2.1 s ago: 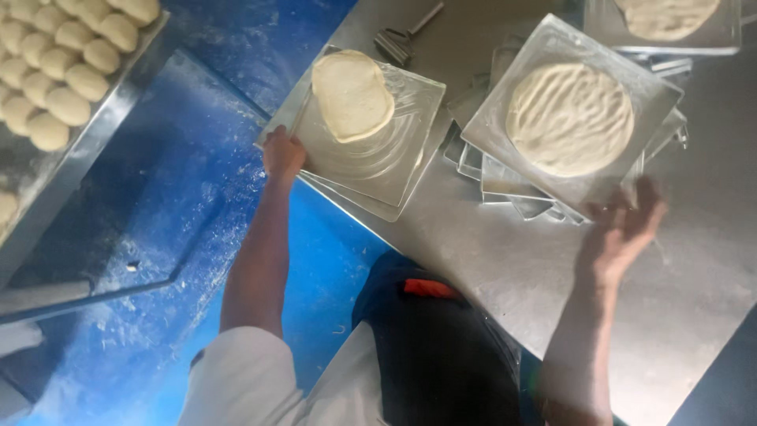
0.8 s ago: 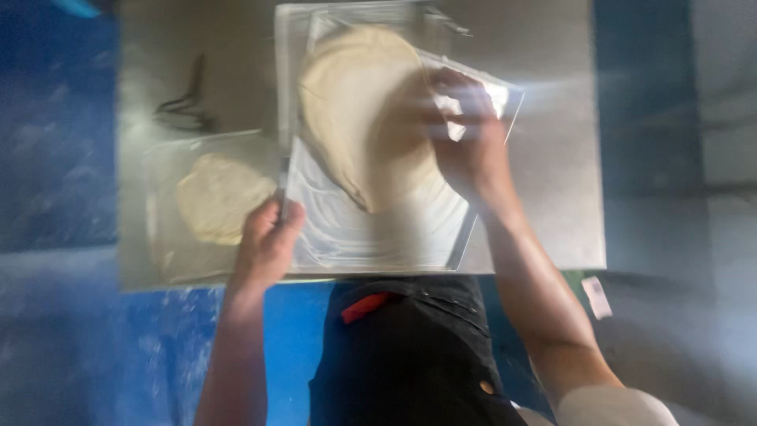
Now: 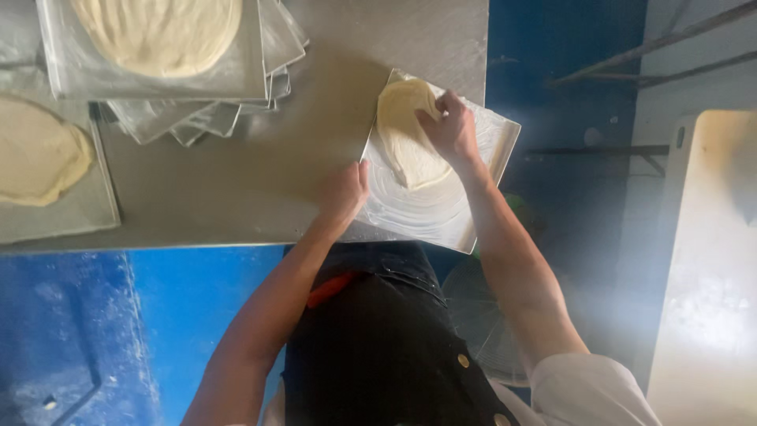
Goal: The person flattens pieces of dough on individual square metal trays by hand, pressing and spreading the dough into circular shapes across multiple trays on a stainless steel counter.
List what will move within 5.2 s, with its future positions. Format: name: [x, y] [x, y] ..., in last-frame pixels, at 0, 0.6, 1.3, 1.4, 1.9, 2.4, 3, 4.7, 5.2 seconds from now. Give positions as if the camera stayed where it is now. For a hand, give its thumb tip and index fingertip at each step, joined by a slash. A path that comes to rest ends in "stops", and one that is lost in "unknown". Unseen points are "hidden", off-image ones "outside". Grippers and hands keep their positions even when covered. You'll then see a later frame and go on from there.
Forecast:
square metal tray: [435, 166] [439, 154] [448, 175] [448, 175] [448, 175] [454, 183] [458, 178] [453, 180] outside
piece of dough: [414, 133] [438, 160] [424, 172] [425, 189] [422, 181] [433, 180] [440, 179] [449, 177] outside
left hand: [368, 168]/[359, 178] [363, 159]/[348, 163] [415, 199]/[413, 166] [423, 192]/[419, 158] [427, 180]/[424, 143] [387, 162]/[380, 139] [377, 175]/[378, 164] [379, 181]/[374, 182] [100, 107]/[120, 109]
right hand: [418, 116]/[438, 112] [450, 125]/[463, 101] [406, 193]/[415, 159] [409, 195]/[423, 157] [410, 180]/[423, 144] [413, 175]/[427, 140] [382, 207]/[394, 168] [506, 183]/[500, 186] outside

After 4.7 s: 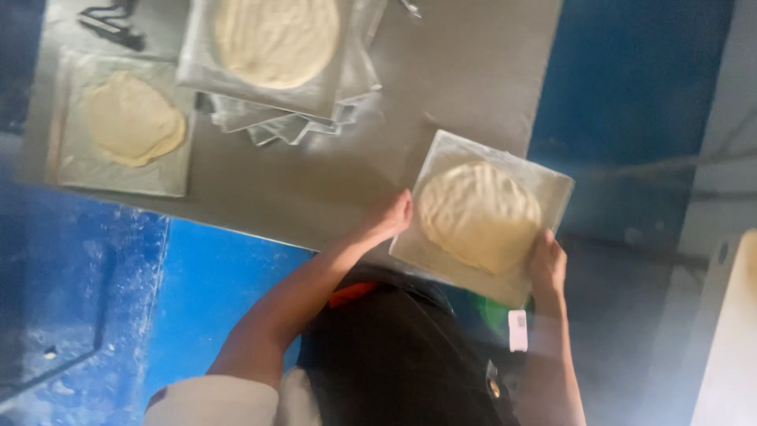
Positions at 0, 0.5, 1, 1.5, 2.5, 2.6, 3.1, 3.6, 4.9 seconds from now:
square metal tray: [481, 218] outside outside outside stops
piece of dough: [479, 217] outside outside outside stops
square metal tray: [125, 123] [125, 123] [135, 71] [123, 102] [434, 108] [438, 115] [450, 108] [446, 93] [445, 97]
piece of dough: [132, 118] [132, 118] [122, 59] [120, 92] [439, 99] [445, 104] [448, 87] [448, 71] [443, 83]
left hand: [410, 203]/[406, 204] [203, 82]/[217, 88] [95, 98]/[88, 92] [79, 156]/[72, 153] [357, 133]/[353, 136] [365, 135]/[360, 138] [378, 123]/[372, 132] [375, 100]/[368, 93] [430, 107]/[428, 75]
right hand: [537, 237]/[530, 240] outside outside [343, 61]/[342, 57] [501, 111]/[511, 96] [491, 107]/[505, 90] [448, 86]/[462, 74] [483, 61]/[501, 40] [443, 73]/[465, 42]

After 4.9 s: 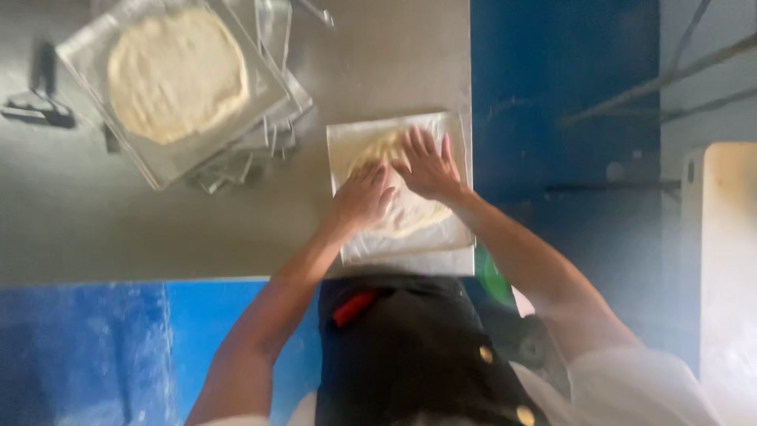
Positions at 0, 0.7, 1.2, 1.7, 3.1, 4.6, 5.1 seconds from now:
square metal tray: [174, 80] [174, 80] [174, 80] [174, 80] [133, 63] outside [162, 63]
piece of dough: [177, 75] [177, 75] [177, 75] [177, 75] [129, 62] outside [166, 58]
square metal tray: [401, 187] [424, 206] [425, 203] [426, 221] outside hidden hidden
piece of dough: [396, 186] [424, 205] [425, 206] [422, 223] outside hidden hidden
left hand: [389, 199]/[380, 171] [357, 217]/[355, 212] [358, 219]/[357, 216] [359, 231]/[356, 215] outside outside [26, 127]/[41, 131]
right hand: [393, 168]/[406, 136] [387, 233]/[393, 194] [373, 224]/[378, 184] [421, 194]/[430, 158] outside outside outside

